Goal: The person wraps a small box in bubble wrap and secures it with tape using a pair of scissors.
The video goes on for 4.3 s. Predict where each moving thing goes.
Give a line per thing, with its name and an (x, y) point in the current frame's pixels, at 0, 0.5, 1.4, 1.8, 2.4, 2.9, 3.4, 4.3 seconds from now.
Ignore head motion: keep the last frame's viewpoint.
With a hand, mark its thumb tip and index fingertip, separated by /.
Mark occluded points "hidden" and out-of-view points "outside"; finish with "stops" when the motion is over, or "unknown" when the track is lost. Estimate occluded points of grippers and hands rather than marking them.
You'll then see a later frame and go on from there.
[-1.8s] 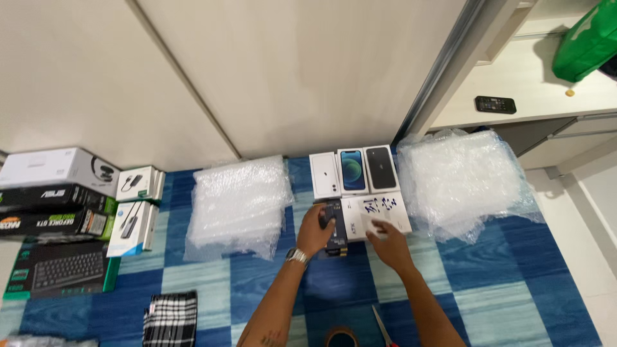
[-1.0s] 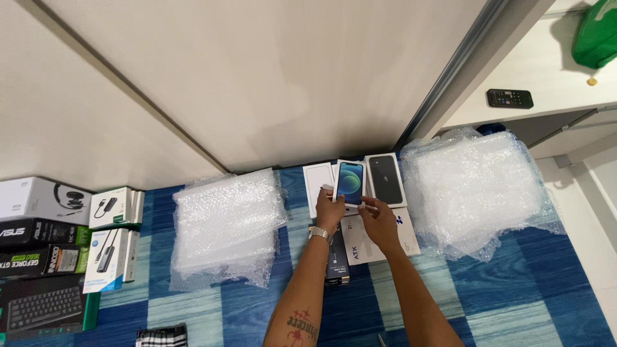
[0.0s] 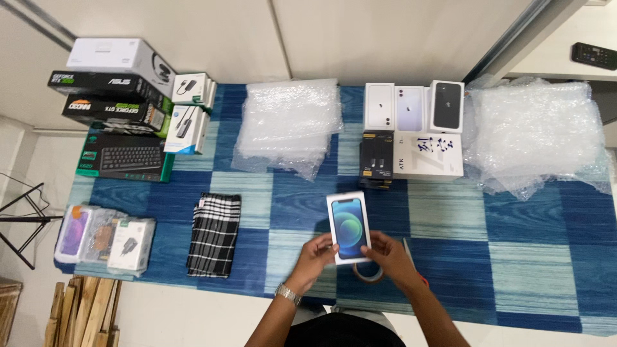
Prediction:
iPhone box with blue-green phone picture: (349, 227) (292, 237) (208, 248) (143, 271) (177, 256) (256, 210) (255, 205) (253, 196)
black and white plaid cloth: (214, 235) (214, 235) (214, 235) (233, 221) (235, 217) (224, 268) (235, 234) (212, 260)
left hand: (339, 248)/(340, 238) (288, 247)/(288, 237) (220, 248)/(220, 240) (161, 269)/(158, 257) (191, 252)/(188, 236) (242, 248)/(253, 231) (222, 248)/(242, 231) (269, 240)/(288, 229)
right hand: (361, 250)/(359, 236) (306, 250)/(315, 240) (246, 246)/(252, 242) (230, 231)/(253, 230) (234, 248)/(244, 228) (197, 298)/(196, 257) (213, 256)/(219, 214) (192, 302)/(189, 259)

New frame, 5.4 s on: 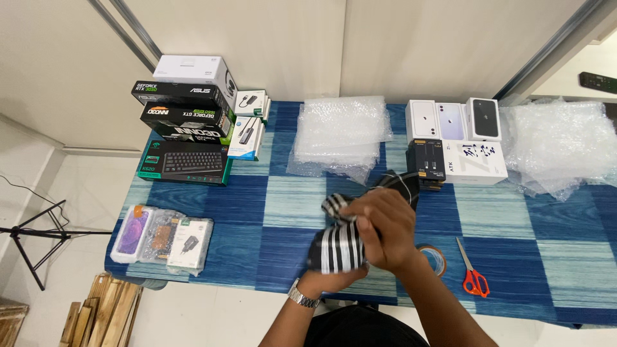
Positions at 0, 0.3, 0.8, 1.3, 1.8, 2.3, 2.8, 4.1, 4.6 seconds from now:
iPhone box with blue-green phone picture: hidden hidden (351, 242) (348, 233) (347, 245) (346, 255) (345, 262) (339, 240) (290, 253)
black and white plaid cloth: (355, 229) (366, 235) (372, 199) (370, 188) (355, 225) (347, 237) (343, 210) (395, 232) (349, 244)
left hand: (366, 265)/(365, 262) (373, 265)/(370, 253) (373, 238)/(368, 218) (357, 225)/(357, 208) (375, 258)/(366, 224) (365, 258)/(365, 240) (336, 233)/(330, 212) (334, 240)/(332, 227) (291, 253)/(287, 242)
right hand: (365, 214)/(347, 212) (386, 230)/(363, 211) (403, 211)/(386, 201) (396, 213)/(402, 184) (393, 245)/(377, 201) (347, 248)/(363, 205) (373, 225)/(360, 208) (415, 216)/(396, 218) (336, 241)/(355, 236)

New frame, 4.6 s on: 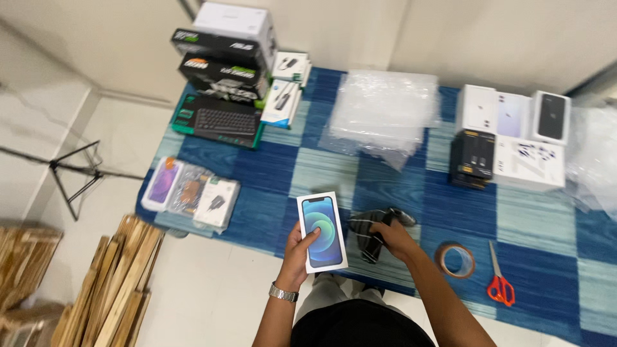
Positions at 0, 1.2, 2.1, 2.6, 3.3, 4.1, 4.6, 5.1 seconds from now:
iPhone box with blue-green phone picture: (322, 231) (309, 228) (364, 223) (359, 222) (338, 212) (338, 212) (338, 212) hidden
black and white plaid cloth: (376, 229) (280, 186) (280, 186) (280, 186) (280, 186) hidden hidden hidden
left hand: (319, 229)/(316, 218) (294, 231)/(287, 217) (354, 228)/(349, 220) (360, 219)/(357, 211) (536, 209)/(534, 205) (589, 172)/(579, 157) outside outside
right hand: (364, 224)/(383, 222) (317, 215)/(322, 214) (374, 246)/(376, 232) (443, 269)/(438, 262) (588, 238)/(581, 231) outside outside outside

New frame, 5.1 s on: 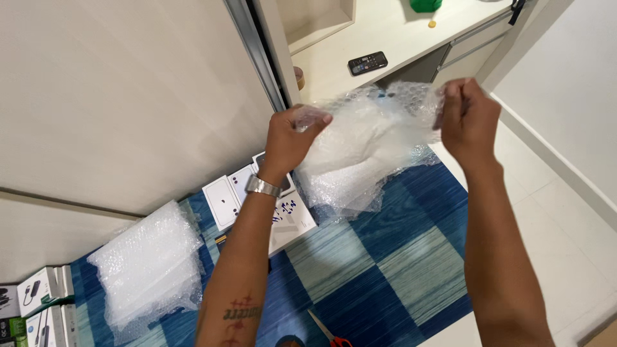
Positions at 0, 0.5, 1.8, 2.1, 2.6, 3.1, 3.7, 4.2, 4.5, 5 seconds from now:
clear bubble wrap sheet: (378, 125) (381, 141) (413, 211) (407, 213) (407, 213) (407, 213) (407, 213) (407, 213) (407, 213) (401, 226)
clear bubble wrap sheet: hidden hidden (349, 155) (354, 157) (365, 176) (309, 154) (243, 195) (252, 211) (253, 213) (249, 217)
left hand: (333, 116)/(321, 114) (315, 108)/(317, 114) (328, 175)/(320, 175) (346, 179)/(343, 176) (291, 158)/(296, 164) (235, 124)/(246, 122) (184, 206)/(189, 205) (194, 217)/(196, 217) (195, 220)/(197, 220) (200, 224)/(198, 227)
right hand: (452, 87)/(442, 98) (431, 100)/(434, 99) (432, 188)/(443, 178) (374, 175)/(397, 186) (422, 192)/(430, 197) (409, 198)/(413, 201) (367, 147)/(373, 137) (368, 155)/(377, 142) (369, 156)/(376, 148) (404, 200)/(426, 181)

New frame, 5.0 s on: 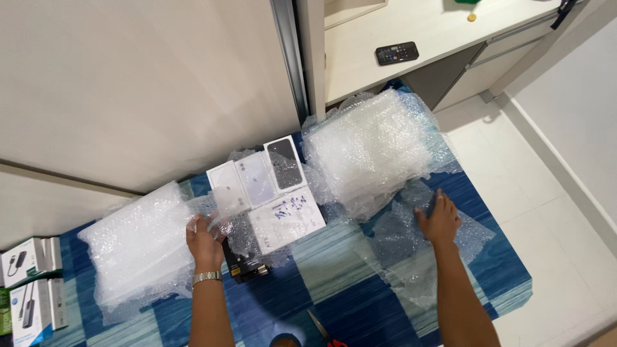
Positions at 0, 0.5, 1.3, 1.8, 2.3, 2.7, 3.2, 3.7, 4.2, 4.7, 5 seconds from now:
clear bubble wrap sheet: (424, 243) (390, 206) hidden hidden hidden hidden hidden hidden hidden hidden hidden
clear bubble wrap sheet: (255, 210) (259, 209) (233, 213) (287, 274) (346, 303) (257, 321) outside outside outside outside outside
left hand: (203, 214)/(200, 217) (208, 214)/(207, 216) (200, 217)/(200, 215) outside/(333, 303) (299, 296)/(296, 284) (206, 340)/(193, 321) outside outside outside outside outside
right hand: (419, 207)/(444, 189) (405, 178)/(412, 186) (318, 181)/(319, 175) (327, 260)/(325, 242) (356, 326)/(347, 319) (291, 317)/(289, 308) outside/(242, 346) outside outside/(257, 337) outside/(248, 319) outside

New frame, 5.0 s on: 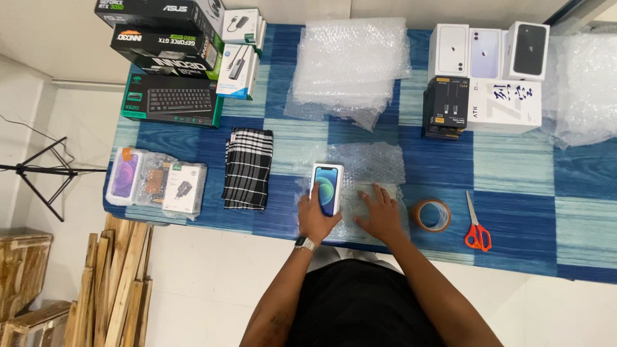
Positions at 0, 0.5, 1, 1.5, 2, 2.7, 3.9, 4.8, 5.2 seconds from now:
iPhone box with blue-green phone picture: (326, 189) (328, 192) (326, 188) (346, 191) (327, 190) stops
left hand: (340, 215)/(316, 181) (339, 208)/(312, 182) (342, 217)/(309, 182) (349, 219)/(320, 185) (310, 216)/(298, 199) (309, 206)/(301, 195) (327, 215)/(335, 173) (336, 214)/(310, 173) (307, 212)/(305, 200)
right hand: (355, 220)/(360, 193) (352, 218)/(360, 191) (356, 218)/(358, 192) (353, 201)/(359, 191) (333, 199)/(340, 194) (338, 201)/(349, 197) (342, 202)/(350, 189) (339, 201)/(350, 183) (335, 201)/(352, 185)

